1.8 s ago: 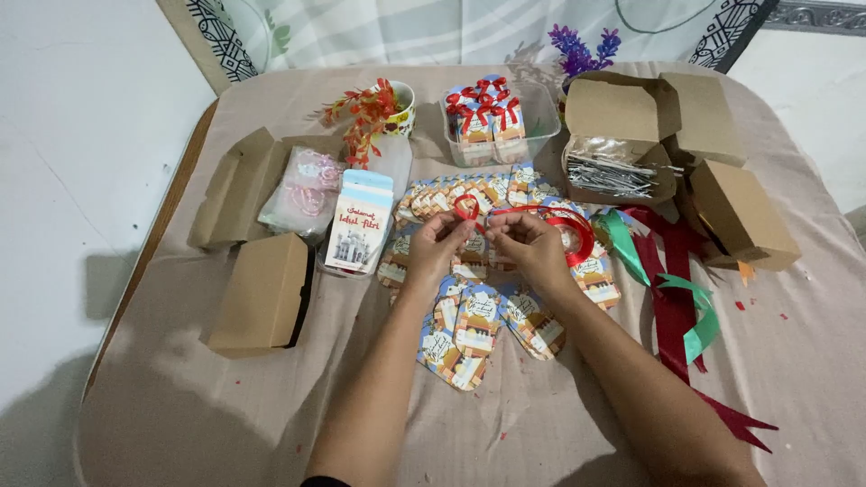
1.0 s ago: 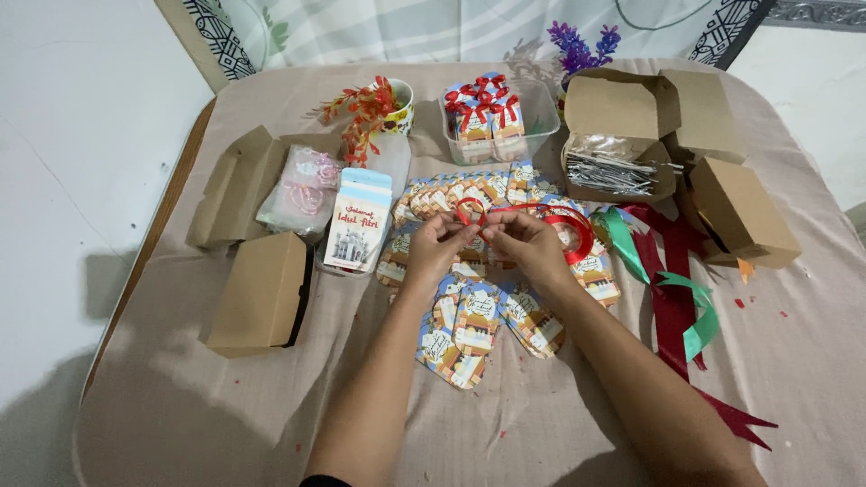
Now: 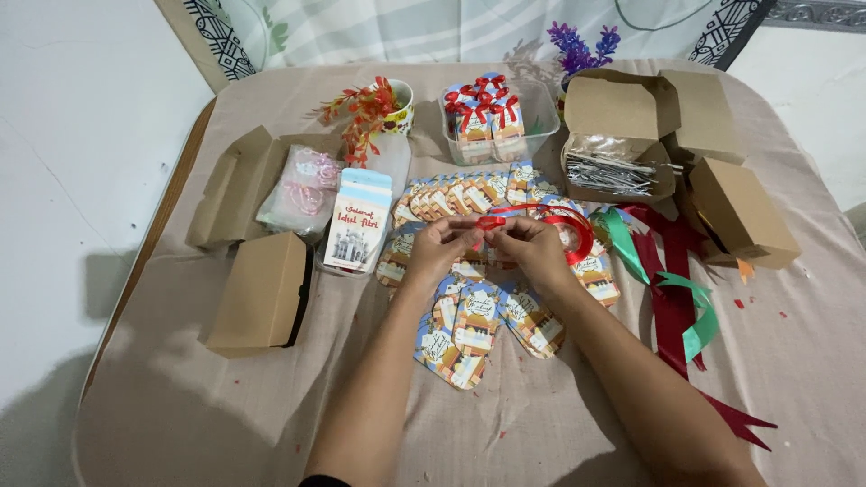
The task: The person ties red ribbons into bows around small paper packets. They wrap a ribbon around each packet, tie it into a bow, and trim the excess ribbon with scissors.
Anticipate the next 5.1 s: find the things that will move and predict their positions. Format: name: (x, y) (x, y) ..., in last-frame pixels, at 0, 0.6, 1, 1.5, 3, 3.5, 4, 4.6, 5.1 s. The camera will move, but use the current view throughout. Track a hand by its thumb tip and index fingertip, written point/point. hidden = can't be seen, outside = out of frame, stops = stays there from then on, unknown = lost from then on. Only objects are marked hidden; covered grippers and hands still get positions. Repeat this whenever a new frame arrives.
right hand: (486, 237)/(487, 234) (484, 238)/(487, 238) (482, 239)/(486, 235) (497, 218)/(496, 221) (491, 234)/(487, 231) (491, 230)/(481, 231) (486, 238)/(492, 207) (490, 238)/(491, 208) (481, 231)/(484, 215)

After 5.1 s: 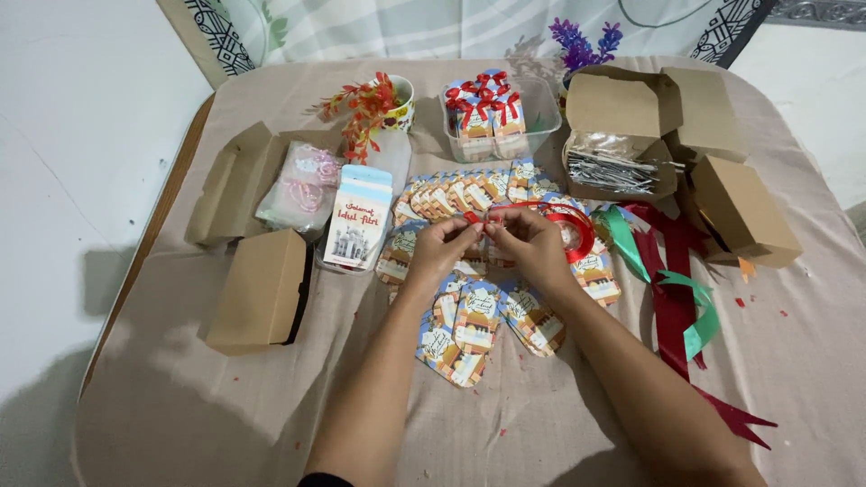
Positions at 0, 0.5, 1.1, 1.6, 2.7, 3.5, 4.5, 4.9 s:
right hand: (482, 228)/(485, 212) (487, 223)/(486, 219) (484, 234)/(487, 229) (486, 228)/(486, 225) (488, 228)/(490, 231) (489, 232)/(492, 235) (486, 240)/(486, 221) (485, 241)/(487, 223)

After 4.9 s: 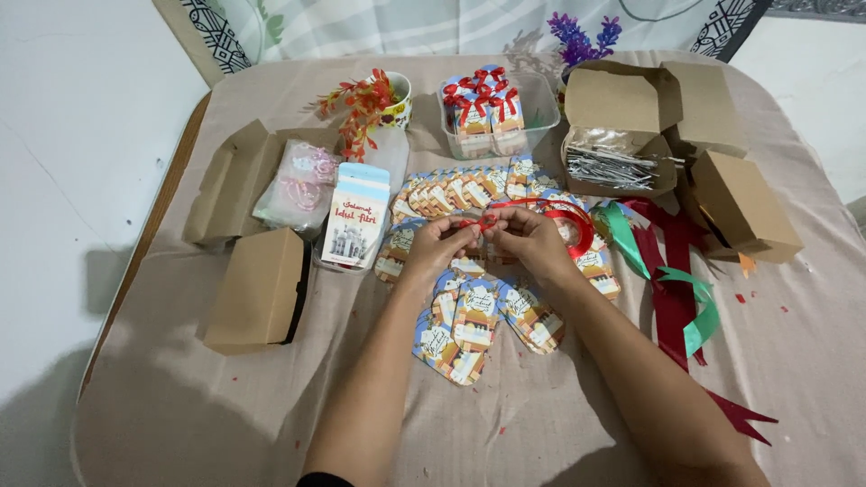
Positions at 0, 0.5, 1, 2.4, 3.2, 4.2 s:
right hand: (483, 239)/(486, 221) (481, 236)/(483, 220) (469, 244)/(475, 245) (473, 252)/(478, 243) (486, 228)/(487, 226) (487, 225)/(490, 233)

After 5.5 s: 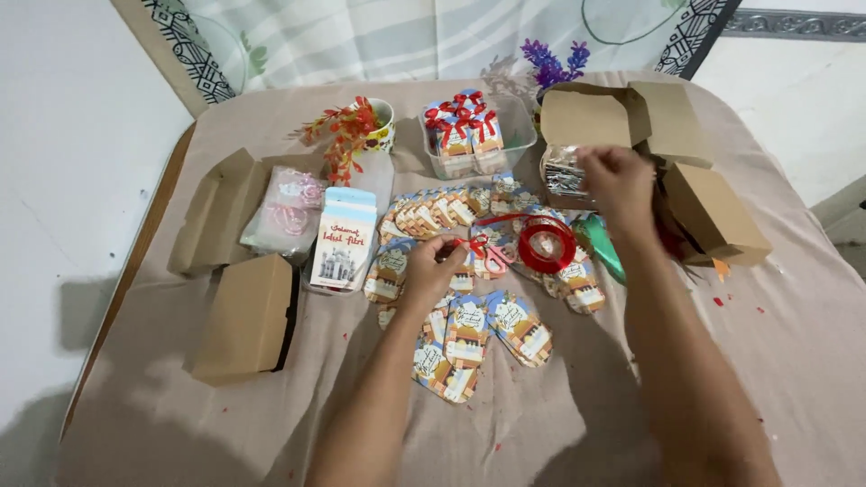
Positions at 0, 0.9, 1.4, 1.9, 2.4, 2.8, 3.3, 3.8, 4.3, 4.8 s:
thin red satin ribbon: (475, 243) (470, 245) (471, 246) (471, 245) (460, 234) (462, 228) (463, 230) (461, 229) (461, 230) (452, 233)
silver twist tie: hidden hidden (595, 154) (603, 121) (476, 213) (464, 244) (465, 246) (461, 248) (461, 251) (452, 244)
left hand: (468, 248)/(467, 245) (466, 253)/(468, 250) (467, 255)/(468, 249) (466, 255)/(468, 247) (458, 237)/(457, 234) (454, 232)/(453, 235) (457, 231)/(454, 236) (453, 232)/(451, 235) (454, 231)/(453, 235) (447, 239)/(447, 240)
right hand: (579, 159)/(575, 168) (606, 166)/(605, 170) (603, 159)/(602, 151) (603, 132)/(603, 128) (483, 218)/(480, 205) (464, 238)/(464, 236) (462, 242)/(465, 242) (456, 240)/(458, 240) (450, 245)/(454, 241) (467, 240)/(457, 221)

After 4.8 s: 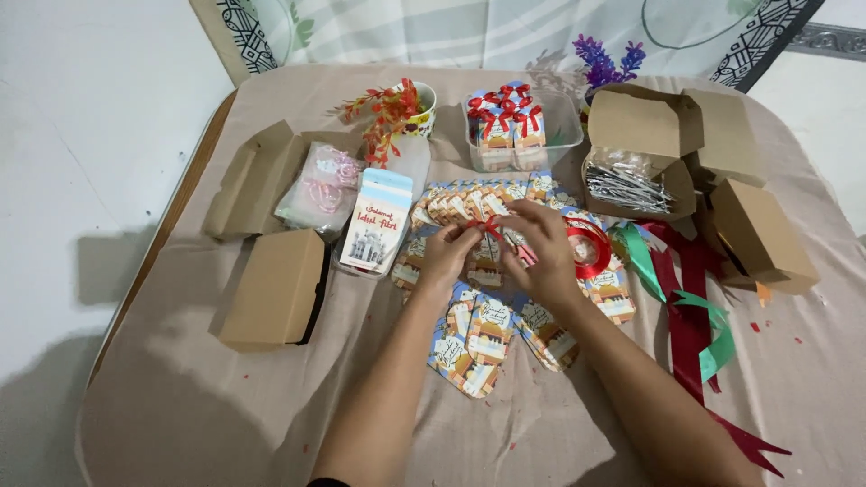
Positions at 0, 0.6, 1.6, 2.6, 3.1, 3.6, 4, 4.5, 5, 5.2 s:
right hand: (503, 237)/(497, 216) (497, 242)/(488, 232) (496, 240)/(494, 235) (499, 238)/(499, 230) (500, 237)/(498, 230) (498, 240)/(497, 244) (509, 240)/(502, 245) (501, 236)/(498, 229) (502, 235)/(502, 234) (501, 236)/(503, 234)

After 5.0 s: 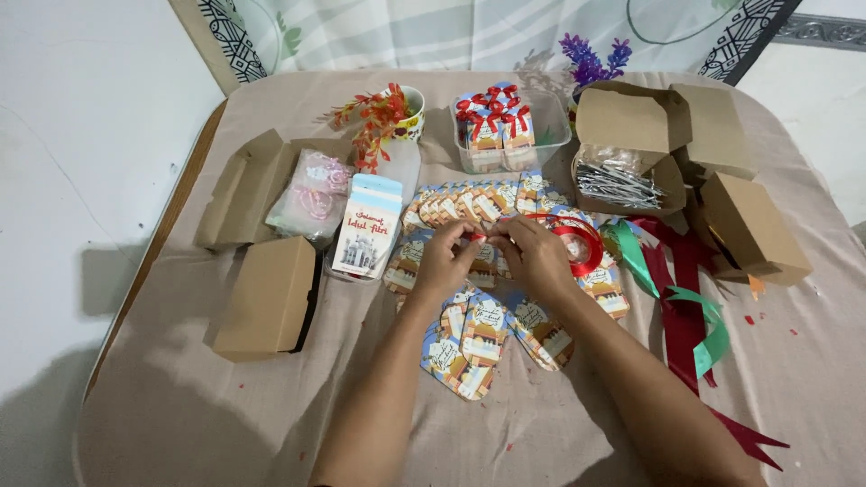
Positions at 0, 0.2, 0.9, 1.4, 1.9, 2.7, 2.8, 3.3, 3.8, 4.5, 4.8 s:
thin red satin ribbon: (478, 235) (478, 236) (476, 234) (478, 234) (480, 237) (475, 234) (476, 234) (478, 233) (481, 247) (476, 254) (474, 257)

